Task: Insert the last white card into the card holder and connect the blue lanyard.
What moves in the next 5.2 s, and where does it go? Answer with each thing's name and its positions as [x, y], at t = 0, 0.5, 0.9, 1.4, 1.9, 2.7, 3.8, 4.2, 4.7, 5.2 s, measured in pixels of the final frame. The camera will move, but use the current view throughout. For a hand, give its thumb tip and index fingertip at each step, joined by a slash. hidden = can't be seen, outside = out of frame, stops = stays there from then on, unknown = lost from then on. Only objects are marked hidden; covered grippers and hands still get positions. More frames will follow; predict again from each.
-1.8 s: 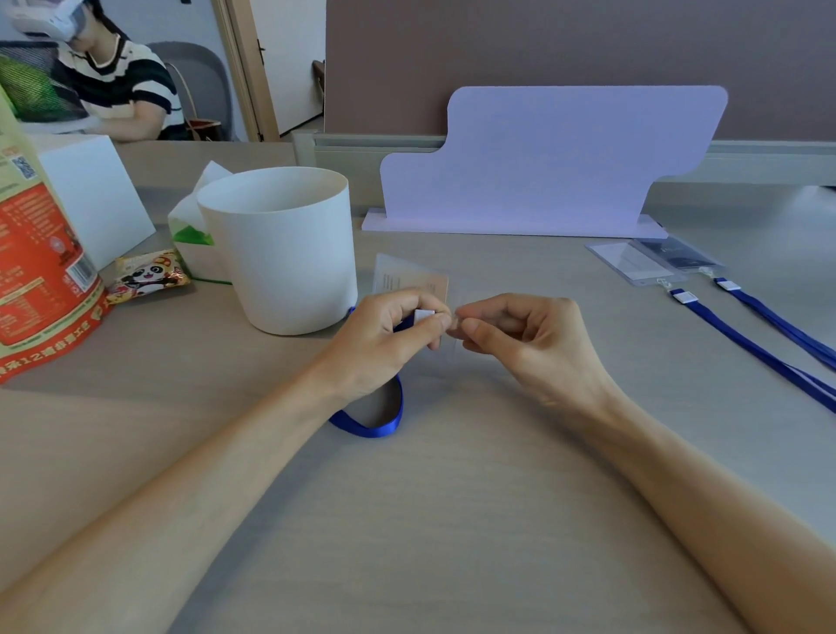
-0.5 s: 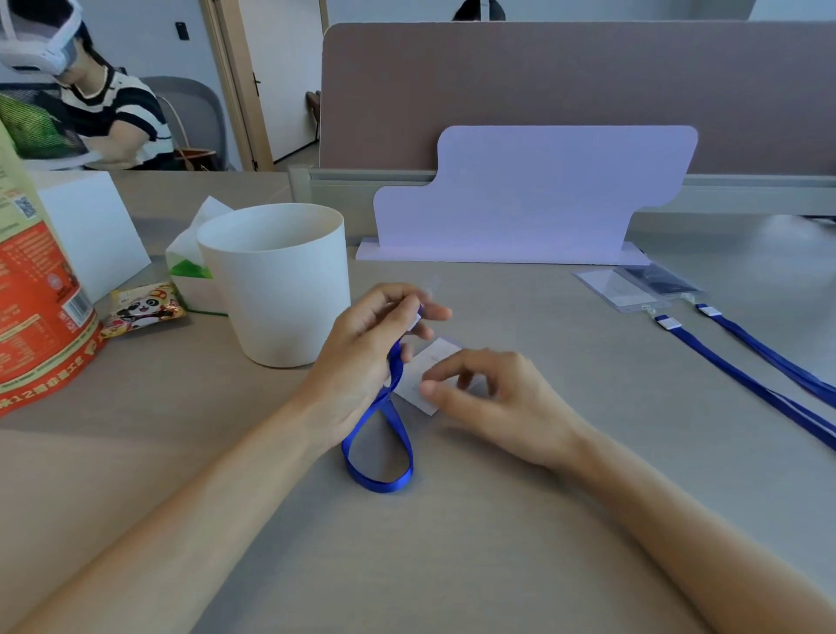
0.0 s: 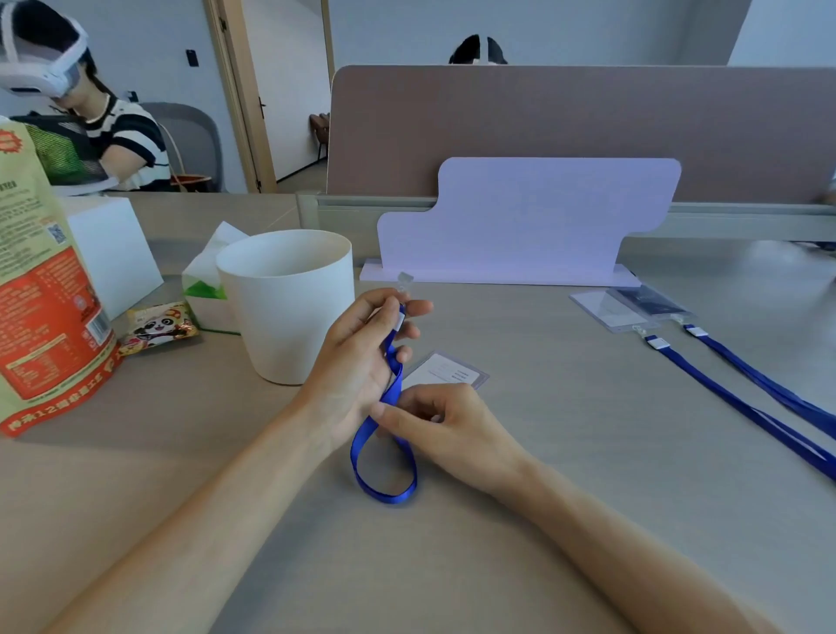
blue lanyard: [388, 416] [433, 364] [393, 337] [258, 154] [309, 252] hidden hidden hidden hidden hidden
blue lanyard: hidden outside outside outside outside outside outside outside [472, 366] [421, 393]
left hand: [396, 303]/[409, 302] [380, 307]/[397, 309] [449, 366]/[423, 366] [240, 154]/[243, 169] [270, 205]/[279, 236] [561, 331]/[584, 336] outside outside [419, 326]/[435, 321] [387, 374]/[402, 344]
right hand: [372, 407]/[386, 438] [476, 316]/[461, 304] [382, 270]/[356, 244] [336, 152]/[317, 143] [318, 233]/[303, 232] [629, 311]/[617, 283] outside outside [485, 333]/[480, 340] [451, 376]/[440, 367]

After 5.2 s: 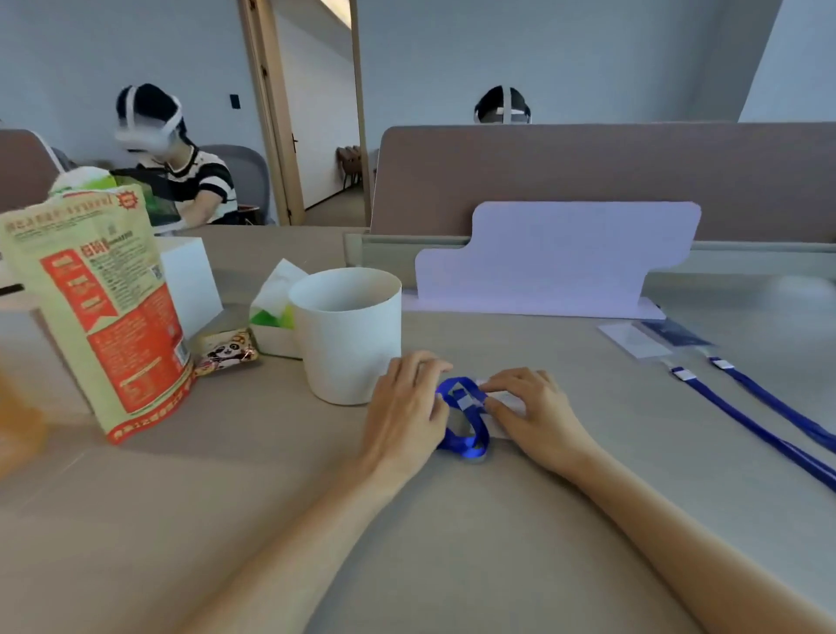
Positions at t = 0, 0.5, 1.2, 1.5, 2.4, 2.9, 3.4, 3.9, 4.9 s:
clear card holder with white card: [499, 408] [499, 408] [499, 408] [499, 408] [499, 408] [499, 408] [499, 408] [496, 414] [547, 442]
blue lanyard: [462, 416] [464, 420] [464, 404] [468, 407] [477, 403] [469, 403] [472, 410] [454, 390] [480, 412]
left hand: [432, 398]/[446, 371] [458, 392]/[452, 406] [431, 371]/[449, 357] [442, 398]/[487, 386] [458, 387]/[450, 401] [445, 398]/[443, 395] [468, 402]/[473, 420] [446, 398]/[439, 416] [464, 395]/[479, 408]
right hand: [489, 401]/[479, 392] [483, 410]/[472, 410] [494, 409]/[502, 433] [526, 386]/[511, 393] [472, 416]/[477, 433] [493, 397]/[486, 404] [525, 376]/[516, 393] [505, 397]/[501, 378] [530, 454]/[551, 398]

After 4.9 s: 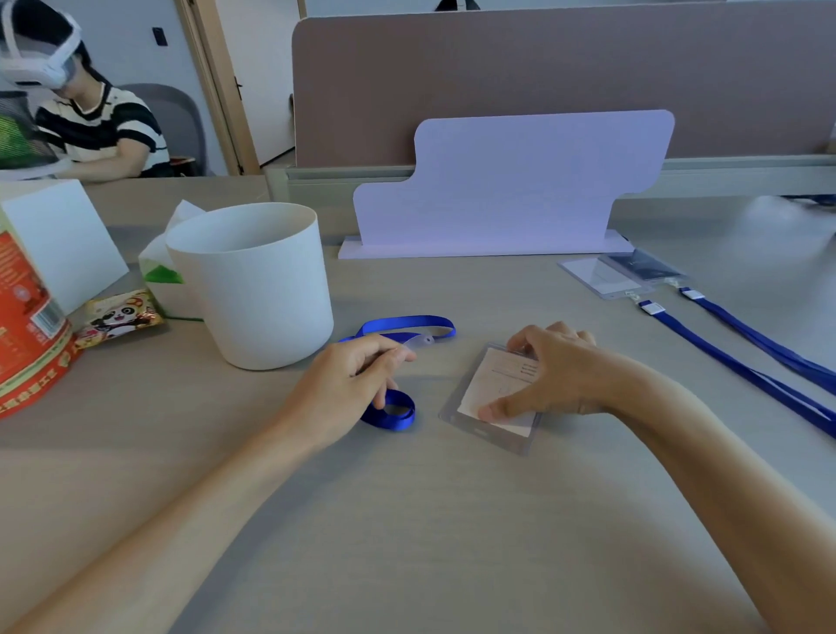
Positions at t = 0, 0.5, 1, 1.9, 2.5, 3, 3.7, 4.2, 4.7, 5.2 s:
clear card holder with white card: [498, 395] [503, 403] [488, 315] [466, 335] [445, 363] [438, 392] [457, 491] [455, 486] [467, 467] [506, 474]
blue lanyard: [395, 366] [391, 366] [385, 374] [384, 380] [374, 361] [374, 361] [367, 353] [366, 353] [369, 350] [367, 368]
left hand: [399, 347]/[416, 361] [398, 347]/[411, 362] [394, 343]/[414, 356] [393, 350]/[420, 367] [384, 360]/[415, 376] [401, 377]/[421, 394] [417, 388]/[418, 403] [422, 393]/[421, 404] [419, 376]/[421, 384] [440, 400]/[426, 416]
right hand: [478, 410]/[506, 344] [483, 408]/[499, 359] [516, 299]/[521, 271] [497, 315]/[507, 279] [466, 350]/[454, 319] [423, 381]/[418, 382] [426, 400]/[434, 407] [417, 405]/[439, 373] [424, 392]/[433, 354] [443, 419]/[437, 388]

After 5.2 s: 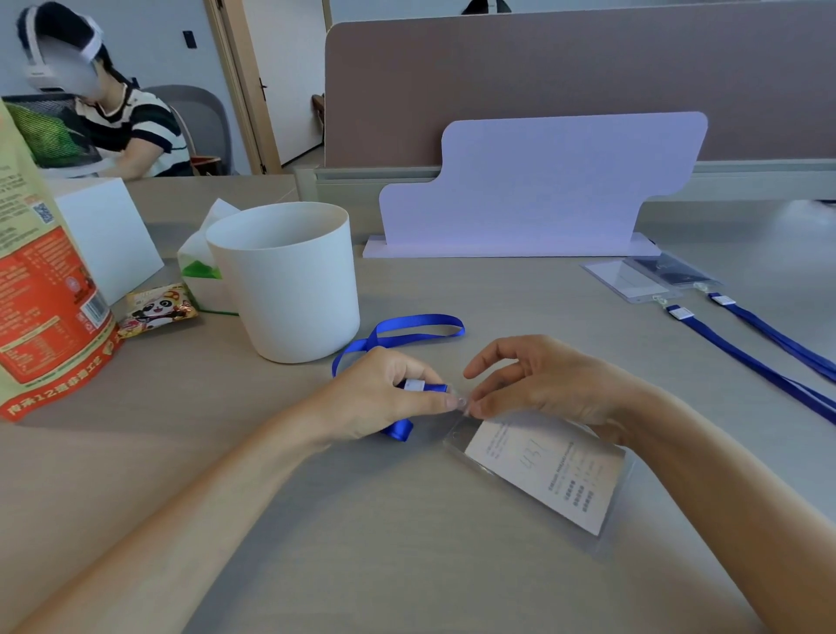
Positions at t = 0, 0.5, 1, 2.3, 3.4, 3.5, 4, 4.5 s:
clear card holder with white card: [543, 468] [529, 466] [526, 460] [513, 470] [504, 302] [508, 289] [590, 253] [588, 267]
blue lanyard: [397, 363] [399, 362] [396, 364] [391, 369] [399, 395] [399, 393] [488, 416] [602, 430]
left hand: [468, 398]/[454, 412] [458, 384]/[455, 396] [461, 374]/[459, 382] [443, 369]/[444, 391] [472, 355]/[475, 369] [468, 353]/[472, 368] [551, 284]/[562, 295] [565, 291]/[552, 292]
right hand: [471, 416]/[464, 386] [461, 388]/[454, 393] [458, 384]/[455, 389] [453, 394]/[450, 386] [484, 331]/[479, 311] [487, 343]/[484, 316] [599, 304]/[585, 290] [626, 310]/[608, 317]

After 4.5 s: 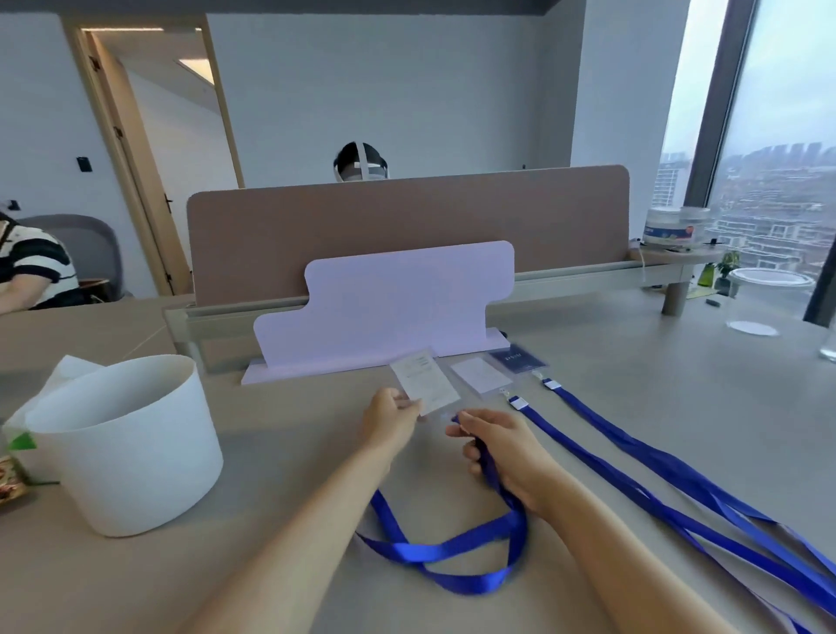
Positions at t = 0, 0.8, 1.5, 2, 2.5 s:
clear card holder with white card: [425, 383] [453, 383] [457, 392] stops
blue lanyard: [457, 536] [493, 536] [580, 550] [640, 574] [744, 616]
left hand: [421, 400]/[412, 401] [441, 387]/[452, 373] [447, 389]/[443, 371] [515, 452]/[513, 432] [518, 456]/[514, 435]
right hand: [461, 416]/[452, 423] [506, 424]/[492, 412] [597, 493]/[576, 467] [603, 501]/[579, 483] outside/[702, 586]

